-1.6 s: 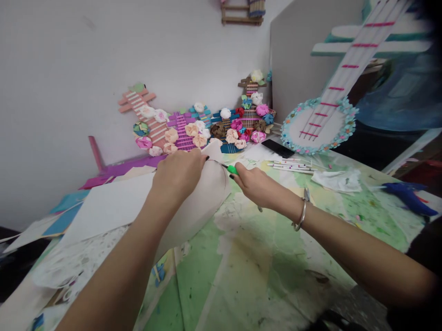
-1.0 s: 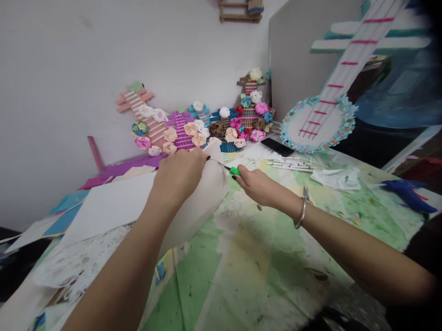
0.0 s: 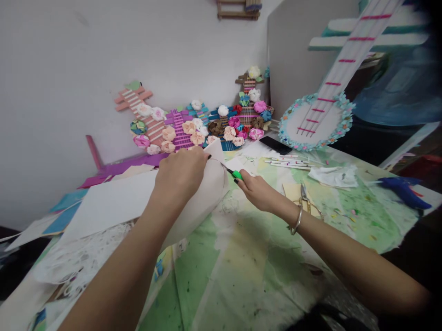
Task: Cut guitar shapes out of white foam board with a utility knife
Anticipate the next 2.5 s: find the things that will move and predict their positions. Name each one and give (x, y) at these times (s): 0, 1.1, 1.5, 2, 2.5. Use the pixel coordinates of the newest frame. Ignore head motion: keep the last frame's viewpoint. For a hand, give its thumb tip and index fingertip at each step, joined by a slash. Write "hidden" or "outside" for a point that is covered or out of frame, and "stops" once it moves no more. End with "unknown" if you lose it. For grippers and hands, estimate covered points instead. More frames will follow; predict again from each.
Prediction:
white foam board guitar shape: (202, 195) (192, 193) (143, 135) (154, 101) (177, 132)
green utility knife: (237, 176) (231, 173) (213, 101) (199, 68) (198, 162)
left hand: (205, 156)/(195, 161) (188, 155)/(178, 163) (111, 103)/(106, 113) (70, 85)/(78, 85) (171, 169)/(173, 177)
right hand: (237, 181)/(239, 184) (232, 178)/(235, 179) (214, 114)/(221, 109) (216, 76)/(207, 64) (207, 167)/(204, 159)

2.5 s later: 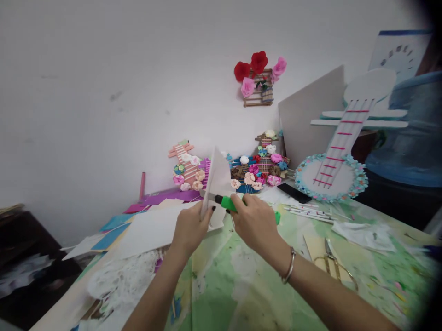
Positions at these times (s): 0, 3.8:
white foam board guitar shape: (218, 182) (228, 211)
green utility knife: (230, 204) (235, 274)
left hand: (211, 207)/(209, 213) (214, 239)/(211, 252)
right hand: (236, 209)/(234, 202) (213, 250)/(215, 256)

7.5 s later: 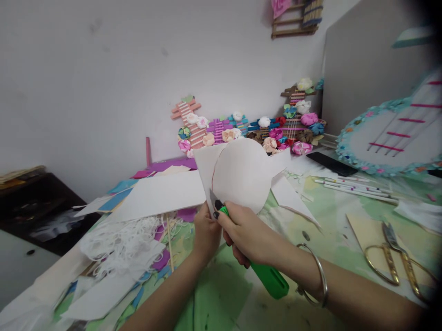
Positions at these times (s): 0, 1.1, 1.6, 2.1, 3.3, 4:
white foam board guitar shape: (240, 173) (248, 173) (241, 171) (248, 173) (236, 173) (240, 189)
green utility knife: (256, 262) (256, 259) (257, 262) (256, 255) (259, 271) (306, 184)
left hand: (221, 211)/(220, 209) (226, 212)/(220, 221) (223, 210)/(221, 214) (227, 214)/(225, 218) (218, 208)/(218, 205) (209, 194)/(209, 192)
right hand: (221, 216)/(226, 227) (223, 211)/(224, 222) (223, 212)/(224, 224) (226, 209)/(227, 218) (218, 219)/(221, 231) (278, 163)/(282, 165)

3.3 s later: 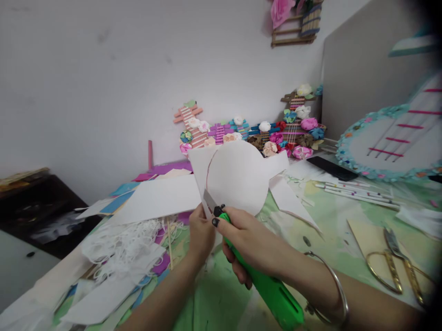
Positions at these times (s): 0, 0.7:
white foam board guitar shape: (236, 177) (240, 193)
green utility knife: (259, 276) (306, 189)
left hand: (219, 212)/(219, 209) (210, 198)/(210, 196)
right hand: (219, 223)/(222, 235) (278, 168)/(282, 170)

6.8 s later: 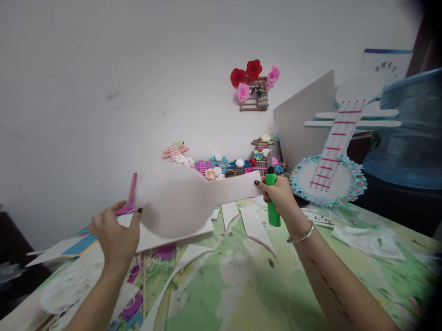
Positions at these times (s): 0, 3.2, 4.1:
white foam board guitar shape: (183, 200) (178, 224) (180, 221)
green utility knife: (272, 199) (224, 294) (225, 296)
left hand: (141, 208)/(131, 202) (182, 243)/(189, 251) (183, 242)/(191, 253)
right hand: (255, 182)/(261, 183) (211, 313)/(219, 299) (210, 307)/(226, 300)

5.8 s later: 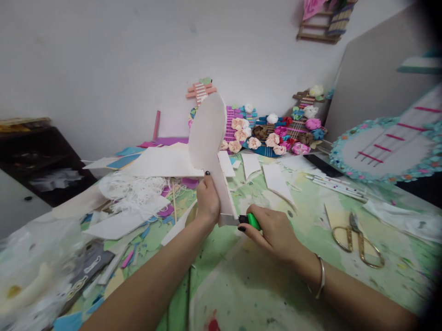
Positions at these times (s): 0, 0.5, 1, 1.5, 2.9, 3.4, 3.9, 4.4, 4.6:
white foam board guitar shape: (209, 147) (212, 148) (211, 147) (211, 150) (218, 149) (219, 150) (226, 151) (225, 148) (226, 147)
green utility knife: (253, 221) (255, 218) (253, 217) (257, 213) (258, 213) (259, 212) (258, 212) stops
left hand: (209, 173)/(218, 184) (215, 171)/(226, 178) (215, 168)/(224, 181) (213, 168)/(223, 177) (223, 170)/(230, 176) (223, 170)/(229, 177) (232, 174)/(233, 188) (227, 171)/(235, 181) (228, 171)/(234, 181)
right hand: (240, 225)/(251, 225) (242, 222)/(251, 222) (245, 222)/(248, 221) (248, 218)/(253, 220) (250, 216)/(256, 221) (250, 216)/(257, 221) (250, 215)/(254, 220) (252, 211)/(260, 218) (253, 212)/(259, 219)

